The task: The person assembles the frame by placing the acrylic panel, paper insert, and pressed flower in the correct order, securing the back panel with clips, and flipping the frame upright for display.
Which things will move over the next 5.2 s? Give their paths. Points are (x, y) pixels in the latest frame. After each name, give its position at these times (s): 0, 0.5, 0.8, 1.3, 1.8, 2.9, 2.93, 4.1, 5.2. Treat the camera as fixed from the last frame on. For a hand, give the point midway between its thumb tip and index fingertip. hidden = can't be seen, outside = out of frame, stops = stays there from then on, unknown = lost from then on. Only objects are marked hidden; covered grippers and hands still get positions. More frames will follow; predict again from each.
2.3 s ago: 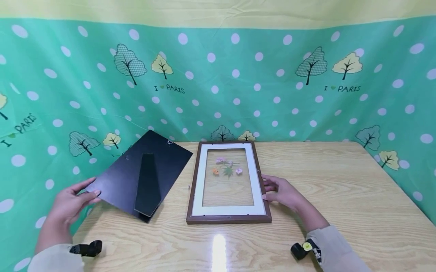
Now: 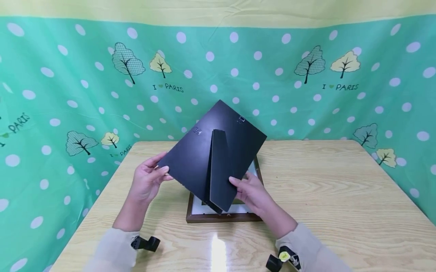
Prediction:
black back panel with stand: (215, 154) (228, 147) (233, 152) (228, 165) (228, 172) (228, 174) stops
left hand: (162, 161) (176, 162) (183, 165) (191, 182) (192, 188) stops
right hand: (232, 173) (247, 164) (254, 164) (255, 169) (255, 176) (254, 180) (254, 180) (256, 180) (257, 186)

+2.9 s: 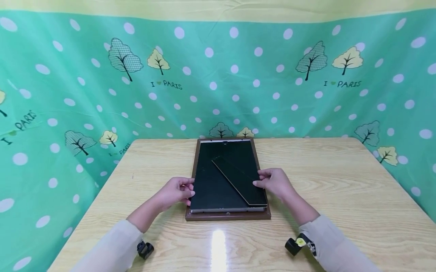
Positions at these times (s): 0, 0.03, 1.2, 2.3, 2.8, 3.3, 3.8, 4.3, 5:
black back panel with stand: (228, 173) (228, 173) (227, 174) (227, 176) (227, 175) (228, 176) (228, 176) (228, 176) (229, 184)
brown wooden picture frame: (227, 176) (227, 176) (227, 176) (227, 176) (227, 175) (229, 176) (226, 176) (228, 177) (231, 186)
left hand: (191, 187) (191, 187) (190, 187) (189, 186) (191, 188) (191, 192) (199, 199) (197, 198) (192, 167)
right hand: (254, 179) (254, 178) (256, 179) (257, 185) (257, 187) (259, 189) (258, 191) (258, 192) (262, 195)

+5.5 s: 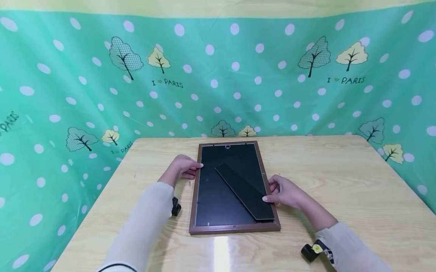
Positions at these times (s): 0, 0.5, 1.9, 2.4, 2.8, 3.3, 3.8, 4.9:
left hand: (197, 166) (200, 157) (212, 154) (240, 151) (245, 152) (245, 153) (245, 154) (193, 169)
right hand: (264, 193) (264, 193) (264, 196) (263, 195) (264, 195) (263, 195) (262, 196) (265, 170)

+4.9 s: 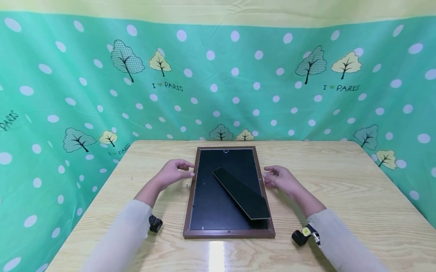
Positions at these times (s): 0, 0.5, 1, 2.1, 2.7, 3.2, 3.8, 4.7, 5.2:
left hand: (192, 171) (191, 180) (191, 181) (191, 181) (191, 180) (192, 180) (192, 180) (195, 180) (191, 182)
right hand: (262, 173) (257, 163) (255, 160) (254, 162) (255, 161) (259, 174) (265, 194) (264, 197) (262, 198)

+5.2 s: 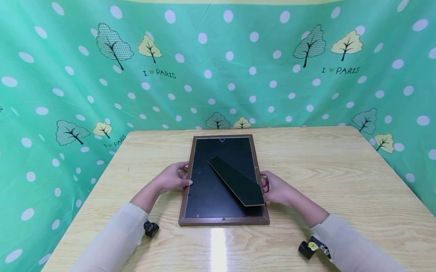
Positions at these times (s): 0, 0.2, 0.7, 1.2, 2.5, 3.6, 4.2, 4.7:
black back panel with stand: (223, 175) (223, 175) (227, 174) (226, 174) (227, 174) (230, 171) (235, 167) (235, 160)
brown wooden picture frame: (223, 176) (223, 176) (227, 175) (226, 175) (227, 174) (230, 173) (235, 168) (235, 161)
left hand: (187, 173) (188, 173) (190, 173) (192, 173) (187, 178) (190, 177) (193, 170) (192, 159)
right hand: (259, 187) (260, 187) (260, 195) (259, 194) (273, 177) (264, 182) (271, 178) (273, 174)

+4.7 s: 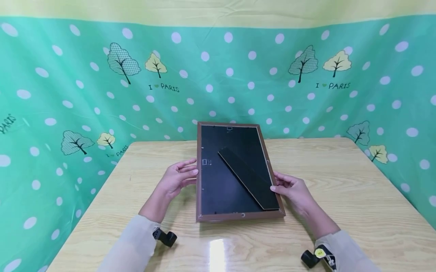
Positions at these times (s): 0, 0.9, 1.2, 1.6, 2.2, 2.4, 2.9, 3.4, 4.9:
black back panel with stand: (235, 168) (229, 156) (227, 148) (223, 139) (222, 133) (223, 133) (225, 133) (233, 136) (260, 172)
brown wooden picture frame: (235, 169) (229, 157) (227, 149) (223, 139) (222, 131) (223, 131) (224, 131) (231, 131) (240, 144)
left hand: (193, 167) (189, 158) (188, 152) (185, 147) (189, 146) (191, 148) (193, 147) (196, 152) (209, 174)
right hand: (271, 181) (267, 169) (265, 164) (261, 157) (243, 154) (240, 152) (243, 152) (261, 164) (279, 178)

